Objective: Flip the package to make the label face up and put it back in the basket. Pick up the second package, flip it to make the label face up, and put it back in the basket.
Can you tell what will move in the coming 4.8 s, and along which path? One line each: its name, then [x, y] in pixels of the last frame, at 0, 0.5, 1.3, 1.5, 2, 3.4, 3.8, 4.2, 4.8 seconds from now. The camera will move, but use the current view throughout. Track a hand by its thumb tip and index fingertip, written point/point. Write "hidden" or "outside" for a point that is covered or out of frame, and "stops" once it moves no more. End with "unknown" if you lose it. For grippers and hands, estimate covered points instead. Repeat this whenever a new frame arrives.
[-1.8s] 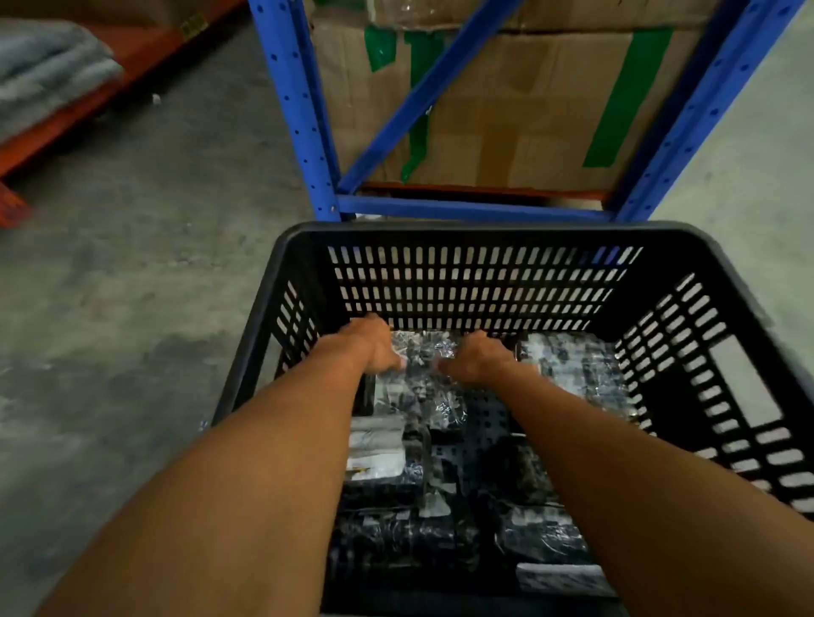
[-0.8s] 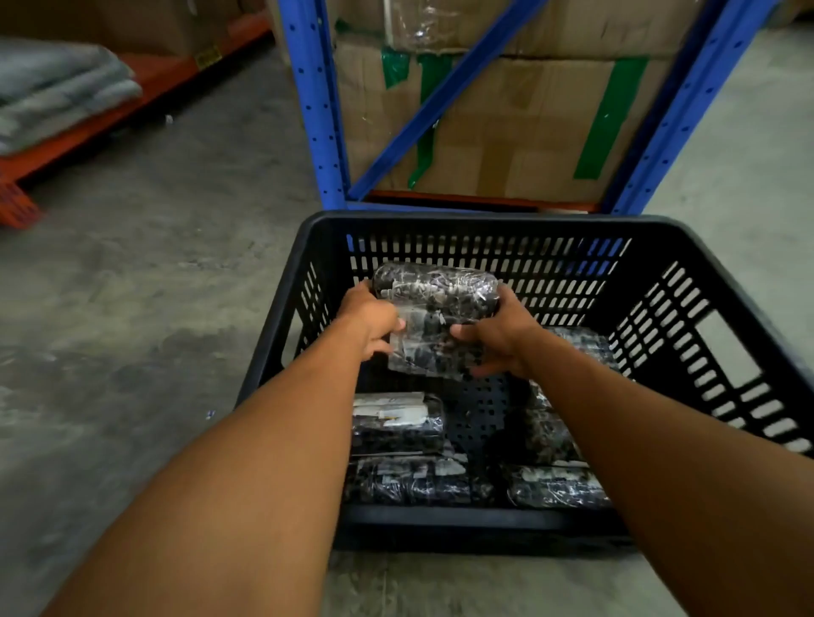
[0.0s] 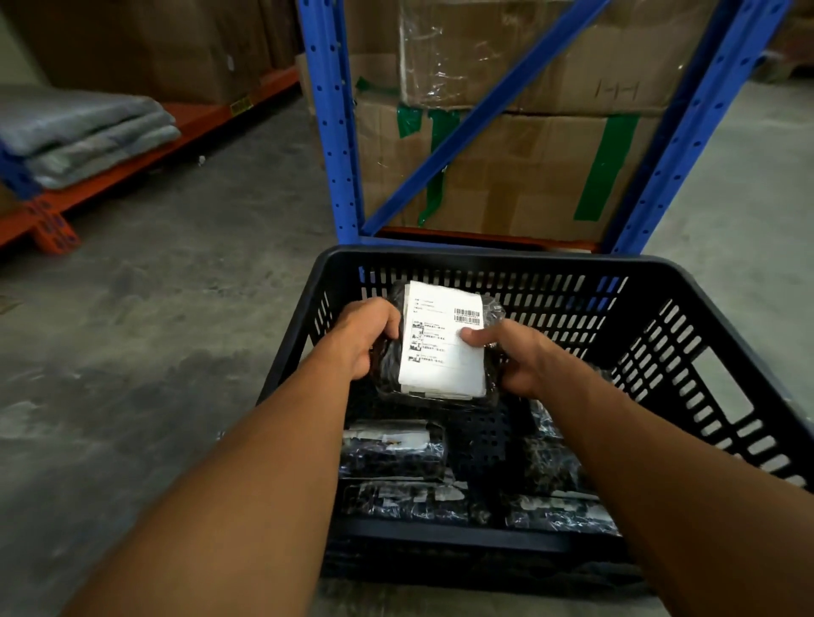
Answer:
black wrapped package with white label: [440, 343] [436, 342] [415, 371] [415, 372] [416, 374] [426, 427] stops
black wrapped package with white label: [392, 450] [392, 450] [392, 450] [392, 450] [392, 450] [442, 366] [449, 296] [440, 346] [420, 361]
left hand: [393, 339]/[411, 323] [406, 353]/[400, 304] [387, 382]/[380, 369] [387, 383]/[382, 372] [393, 376]/[375, 384] [412, 285]/[392, 342] [409, 240]/[425, 279] [413, 326]/[399, 323] [417, 368]/[383, 348]
right hand: [458, 344]/[459, 336] [450, 351]/[478, 316] [431, 385]/[437, 364] [433, 385]/[437, 370] [429, 381]/[443, 385] [503, 332]/[493, 333] [497, 268]/[493, 296] [463, 355]/[453, 347] [432, 376]/[448, 367]

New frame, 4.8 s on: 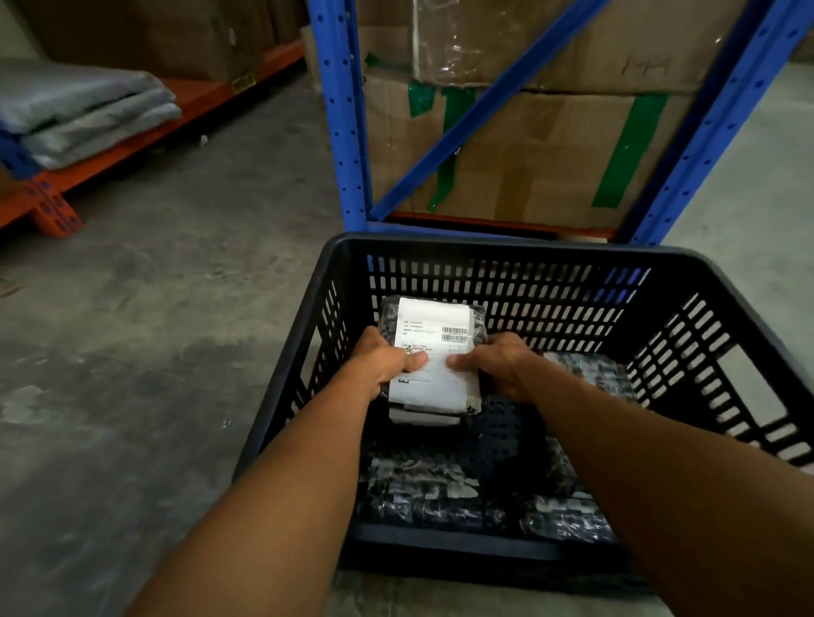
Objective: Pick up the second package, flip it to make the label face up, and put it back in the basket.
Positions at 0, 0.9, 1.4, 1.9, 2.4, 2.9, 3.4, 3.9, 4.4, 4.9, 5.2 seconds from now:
black wrapped package with white label: [432, 356] [430, 380] [430, 389] [441, 426] stops
black wrapped package with white label: [422, 494] [422, 494] [422, 494] [434, 485] [465, 450] [486, 297] [477, 297] [432, 344] [424, 362] [428, 365] [442, 366]
left hand: [427, 361]/[392, 339] [419, 392]/[398, 376] [414, 387]/[386, 381] [407, 465]/[385, 459] [435, 362]/[404, 432] [461, 192]/[440, 282] [438, 305]/[420, 313] [415, 360]/[406, 340] [409, 378]/[398, 360] [421, 377]/[393, 356] [469, 302]/[441, 269]
right hand: [443, 370]/[459, 360] [448, 396]/[450, 394] [447, 399]/[468, 401] [442, 457]/[464, 466] [476, 366]/[484, 399] [566, 223]/[526, 291] [500, 281]/[483, 298] [453, 352]/[464, 349] [444, 368]/[461, 370] [453, 369]/[470, 372] [561, 362]/[577, 367]

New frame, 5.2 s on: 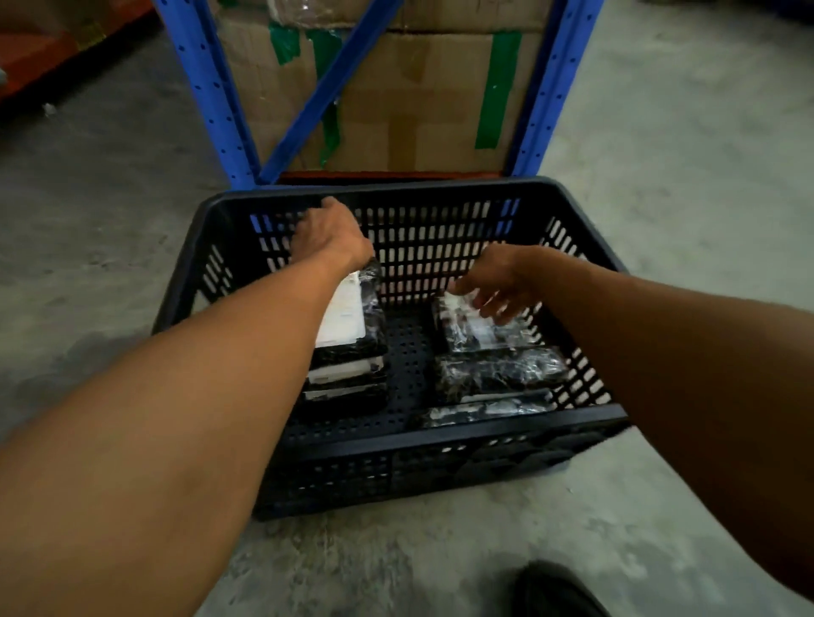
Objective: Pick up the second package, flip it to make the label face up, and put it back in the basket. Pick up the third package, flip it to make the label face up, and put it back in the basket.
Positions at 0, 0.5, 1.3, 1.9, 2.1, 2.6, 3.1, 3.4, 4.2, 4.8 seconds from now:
black wrapped package with white label: [483, 324] [493, 313] [497, 291] [458, 194] [458, 143] [478, 72] [458, 58] [467, 91] [490, 288] [482, 290]
left hand: [357, 248]/[327, 220] [458, 308]/[436, 315] [455, 301]/[450, 308] [407, 237]/[411, 244] [407, 198]/[403, 208] [376, 157]/[380, 142] [366, 113]/[353, 52] [407, 154]/[370, 80] [446, 338]/[393, 283] [445, 348]/[400, 302]
right hand: [447, 291]/[464, 294] [485, 300]/[491, 298] [475, 294]/[478, 297] [481, 236]/[469, 245] [471, 185]/[467, 194] [470, 148]/[473, 105] [487, 114]/[494, 93] [476, 132]/[468, 132] [467, 325]/[479, 312] [466, 334]/[481, 327]

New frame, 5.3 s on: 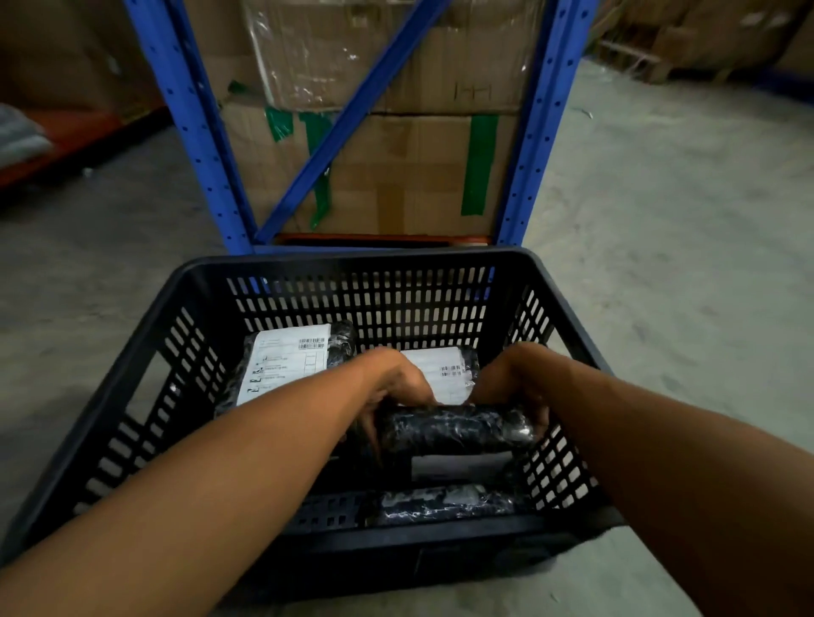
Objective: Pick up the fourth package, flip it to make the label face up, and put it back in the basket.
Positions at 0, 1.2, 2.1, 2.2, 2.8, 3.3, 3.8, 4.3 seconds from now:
black wrapped package with white label: [455, 430] [385, 288] [418, 281] [419, 288] [431, 369] [429, 370] [424, 381] [431, 409]
black wrapped package with white label: [443, 504] [443, 504] [443, 504] [443, 504] [443, 504] [443, 504] [443, 504] [435, 489]
left hand: [439, 417]/[408, 435] [314, 176]/[367, 241] [394, 323]/[383, 256] [395, 332]/[388, 266] [415, 402]/[371, 329] [416, 404]/[371, 343] [417, 412]/[390, 390] [418, 484]/[406, 503]
right hand: [469, 422]/[492, 434] [450, 254]/[448, 324] [449, 320]/[461, 242] [449, 329]/[455, 247] [464, 400]/[470, 338] [461, 400]/[463, 378] [467, 415]/[494, 406] [456, 478]/[469, 490]

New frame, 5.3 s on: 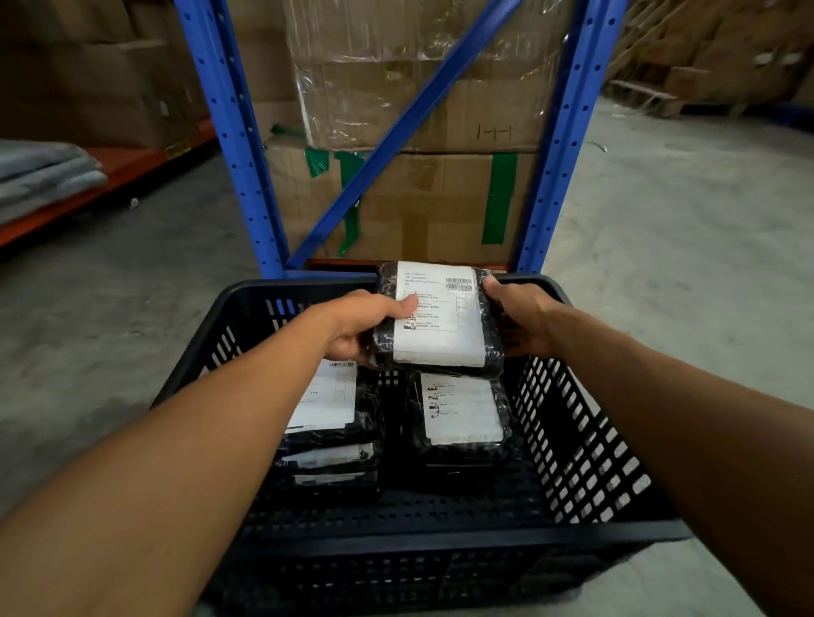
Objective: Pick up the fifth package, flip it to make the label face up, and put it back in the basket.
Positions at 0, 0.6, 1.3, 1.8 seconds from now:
black wrapped package with white label: [439, 318] [463, 347] [458, 373] [456, 371]
left hand: [421, 309]/[414, 321] [436, 392]/[394, 297] [438, 407]/[399, 332] [433, 404]/[401, 331]
right hand: [474, 282]/[474, 307] [489, 378]/[489, 313] [485, 399]/[485, 367] [483, 397]/[488, 366]

